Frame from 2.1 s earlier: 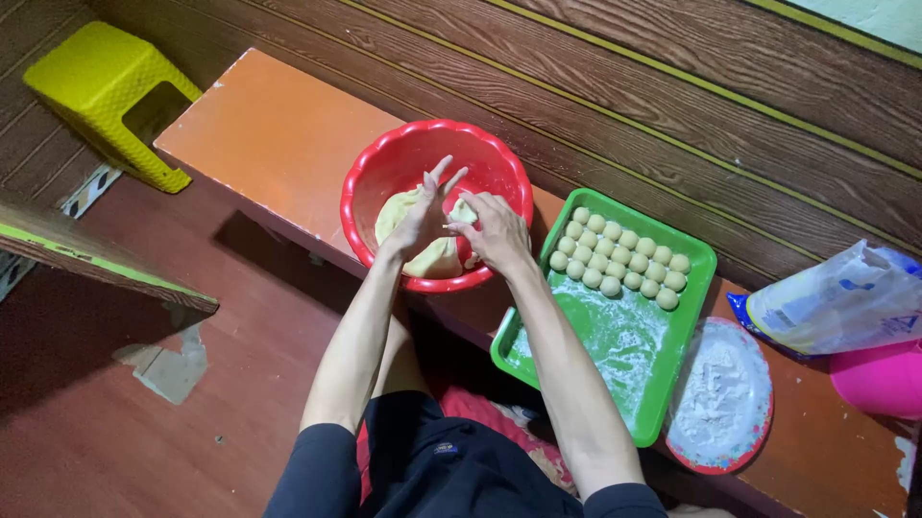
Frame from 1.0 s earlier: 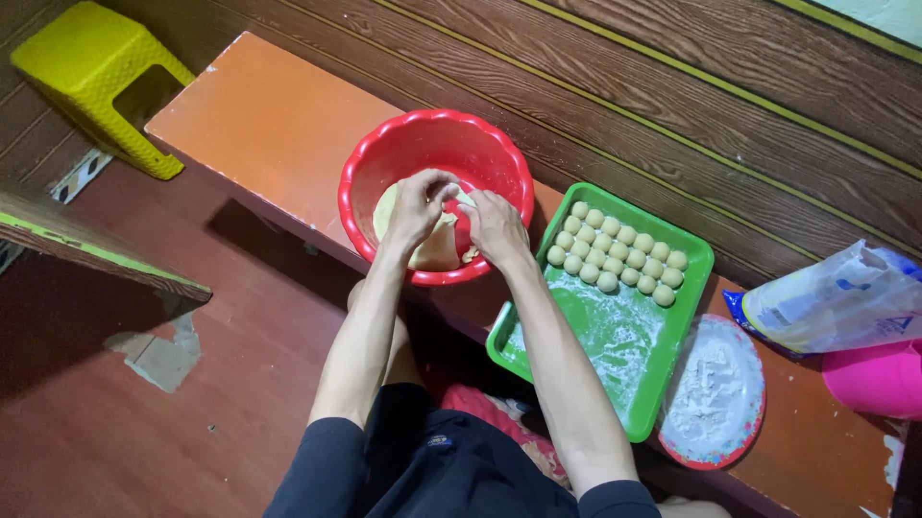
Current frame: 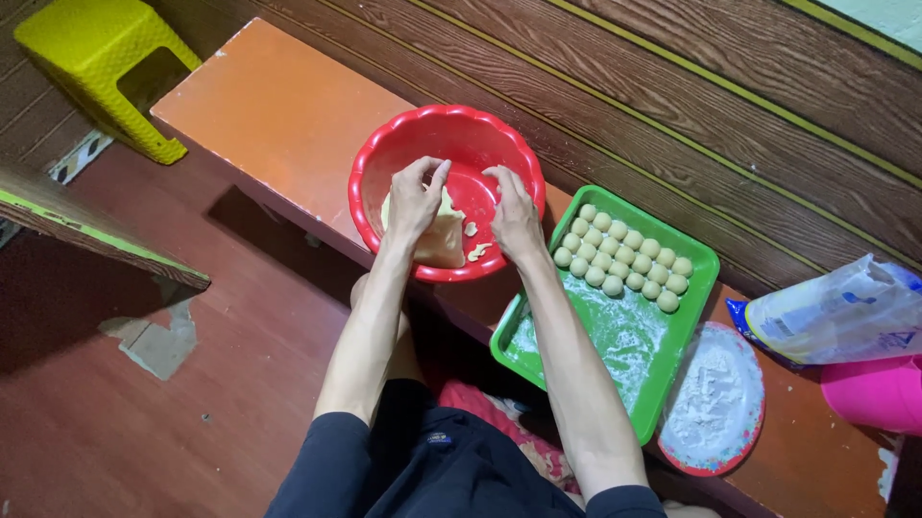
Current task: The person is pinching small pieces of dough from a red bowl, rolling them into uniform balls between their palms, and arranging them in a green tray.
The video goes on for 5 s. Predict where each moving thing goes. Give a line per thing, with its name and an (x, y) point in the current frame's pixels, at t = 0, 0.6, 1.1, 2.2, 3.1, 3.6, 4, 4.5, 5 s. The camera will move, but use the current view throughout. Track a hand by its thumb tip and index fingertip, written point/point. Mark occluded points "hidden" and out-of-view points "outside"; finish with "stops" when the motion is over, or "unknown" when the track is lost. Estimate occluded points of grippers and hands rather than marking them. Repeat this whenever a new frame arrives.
small piece of pale yellow dough: (506, 206) (546, 215) hidden hidden (623, 319) (620, 326) (620, 325) (605, 329) (613, 317)
left hand: (447, 165)/(448, 169) (471, 165)/(464, 147) (644, 288)/(642, 262) (614, 285)/(638, 272) (640, 319)/(636, 300) (635, 317)/(631, 323) (636, 320)/(631, 326) (625, 305)/(623, 312) (633, 318)/(632, 310)
right hand: (507, 204)/(484, 171) (558, 179)/(561, 157) (657, 289)/(680, 268) (630, 291)/(692, 292) (646, 337)/(626, 317) (620, 331)/(605, 320) (627, 329)/(606, 319) (620, 331)/(606, 315) (605, 335)/(606, 313)

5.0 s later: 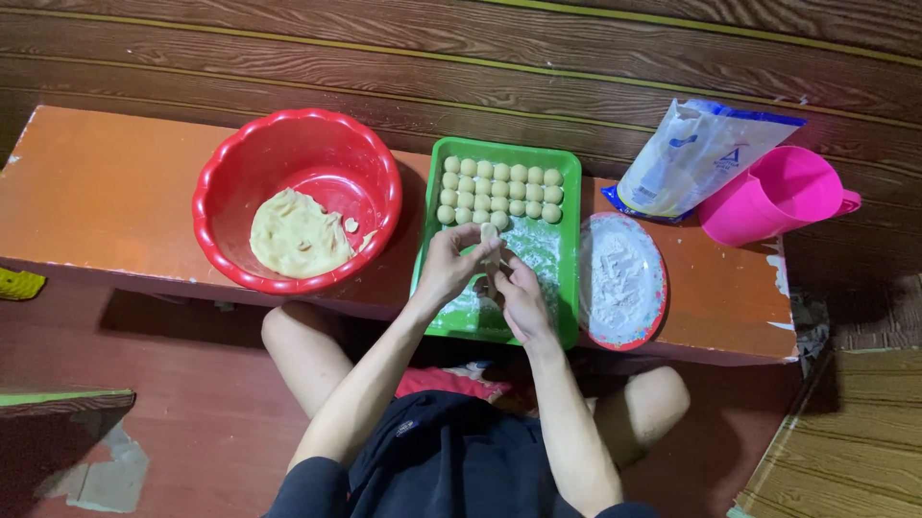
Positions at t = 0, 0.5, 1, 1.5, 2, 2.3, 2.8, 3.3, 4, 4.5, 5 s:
small piece of pale yellow dough: (490, 248) (486, 246) (482, 240) (490, 250) (489, 271) (481, 250) hidden hidden hidden hidden (420, 266)
left hand: (501, 241)/(499, 234) (489, 222)/(496, 225) (459, 205)/(476, 202) (467, 223)/(497, 234) (498, 268)/(499, 254) (487, 259)/(487, 240) (523, 293)/(500, 246) (469, 229)/(483, 203) (477, 235)/(503, 208) (427, 237)/(432, 269) (444, 259)/(435, 245)
right hand: (493, 266)/(486, 246) (487, 271)/(498, 245) (493, 270)/(498, 264) (494, 269)/(494, 256) (527, 247)/(516, 245) (519, 256)/(507, 253) (515, 253)/(514, 242) (516, 248)/(516, 237) (530, 214)/(534, 194) (623, 253)/(611, 228) (607, 280)/(602, 270)

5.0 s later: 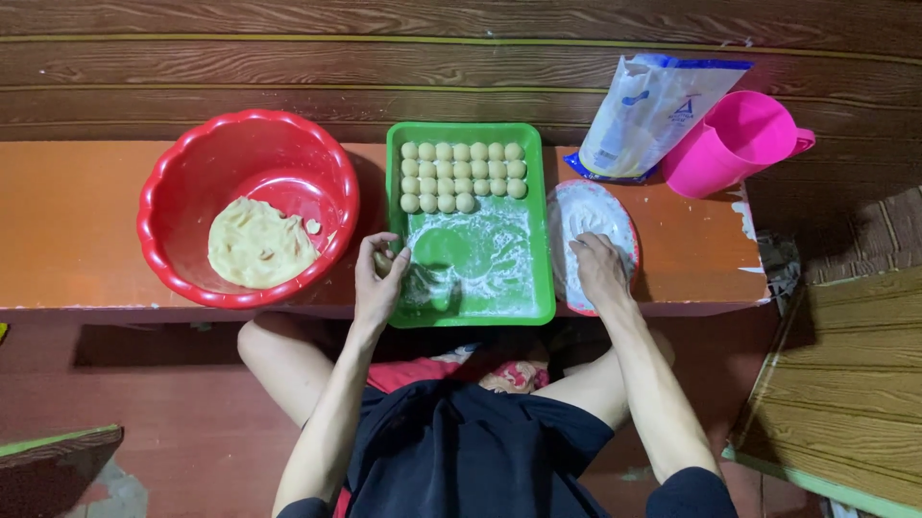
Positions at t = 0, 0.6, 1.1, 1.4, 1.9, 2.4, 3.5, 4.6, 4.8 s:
left hand: (407, 252)/(396, 239) (403, 253)/(394, 245) (401, 254)/(396, 249) (398, 255)/(396, 250) (380, 251)/(396, 248) (385, 251)/(397, 248) stops
right hand: (576, 253)/(571, 243) (501, 233)/(506, 219) (445, 293)/(460, 266) (441, 286)/(461, 260) (423, 294)/(418, 275) (429, 281)/(441, 253) (420, 289)/(438, 269) (452, 288)/(470, 266) (433, 290)/(438, 267)

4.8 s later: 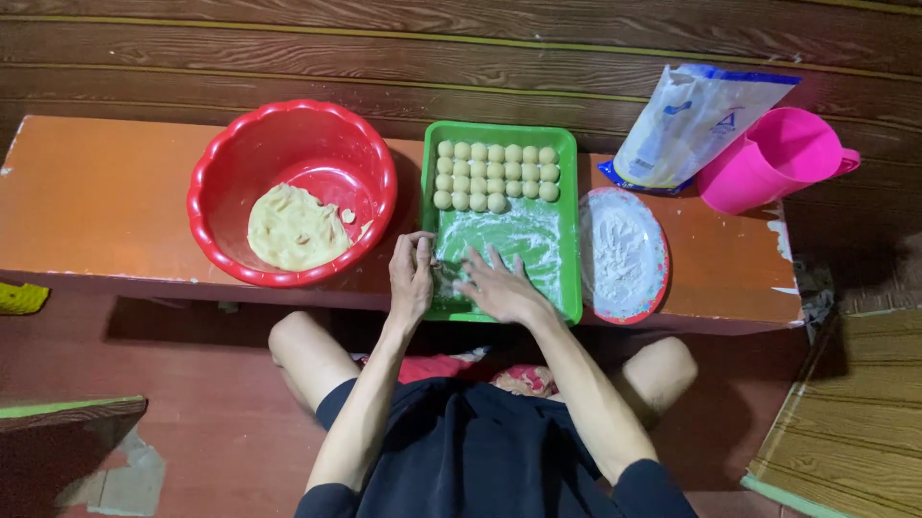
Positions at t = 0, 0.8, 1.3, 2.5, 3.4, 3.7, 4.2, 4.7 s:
small piece of pale yellow dough: hidden hidden hidden hidden (417, 255) (465, 253) (485, 256) (504, 247)
left hand: (425, 241)/(437, 240) (420, 239)/(430, 235) (420, 239)/(430, 236) (423, 240)/(430, 237) (429, 261)/(411, 226) (490, 263)/(471, 232) (491, 270)/(483, 225) (471, 254)/(469, 227)
right hand: (461, 285)/(466, 264) (489, 272)/(500, 244) (478, 284)/(481, 276) (485, 276)/(497, 252) (508, 256)/(509, 229) (516, 241)/(509, 235) (489, 247)/(488, 239) (507, 243)/(504, 231)

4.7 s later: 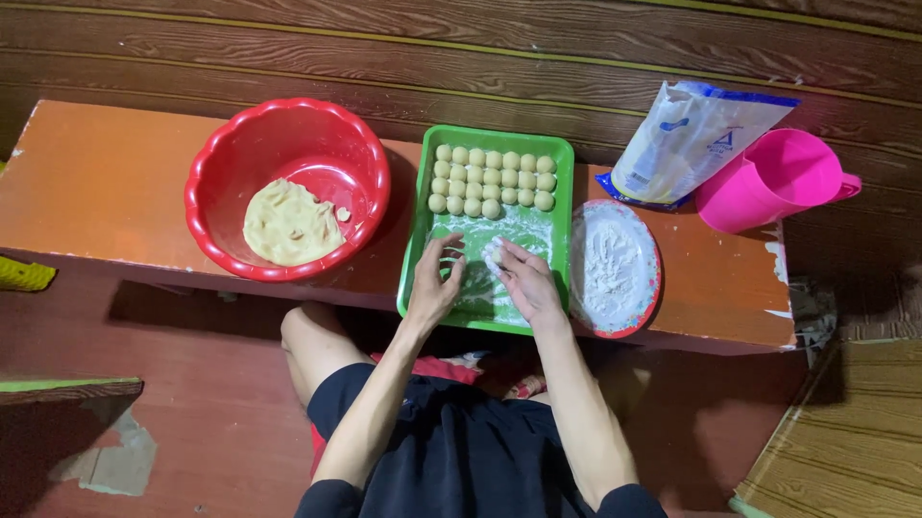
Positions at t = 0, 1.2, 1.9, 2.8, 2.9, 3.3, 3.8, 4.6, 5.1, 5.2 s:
small piece of pale yellow dough: (498, 255) (499, 255) (507, 244) (502, 239) (504, 240) (507, 233) (503, 248) stops
right hand: (502, 250)/(500, 239) (503, 246)/(501, 228) (514, 230)/(504, 226) (509, 234)/(507, 215) (506, 238)/(509, 220) (498, 246)/(513, 213) (512, 234)/(509, 226) (512, 225)/(505, 222) (522, 231)/(510, 218) (510, 241)/(516, 221)

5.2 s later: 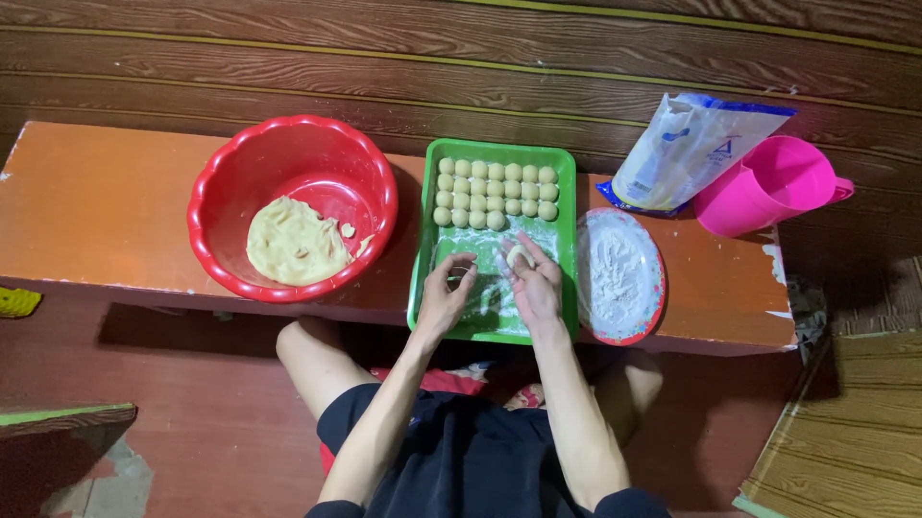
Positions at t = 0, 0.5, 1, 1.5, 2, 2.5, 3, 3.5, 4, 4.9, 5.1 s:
small piece of pale yellow dough: (517, 258) (508, 251) (497, 259) (480, 273) (475, 266) (480, 262) (497, 259) (515, 261) (494, 259) (498, 260) hidden
left hand: (476, 273)/(477, 258) (475, 273)/(477, 257) (475, 285)/(479, 251) (486, 279)/(482, 258) (479, 274)/(468, 259) (473, 268)/(476, 251) (486, 283)/(489, 240) (494, 271)/(494, 246) (637, 316)/(637, 270) (644, 278)/(625, 230) (591, 248)/(571, 200)
right hand: (518, 253)/(523, 233) (511, 259)/(516, 232) (494, 260)/(498, 243) (488, 271)/(499, 246) (510, 255)/(499, 238) (493, 264)/(490, 249) (509, 263)/(518, 245) (517, 260)/(518, 246) (489, 262)/(494, 246) (501, 271)/(501, 253) (512, 282)/(505, 264)

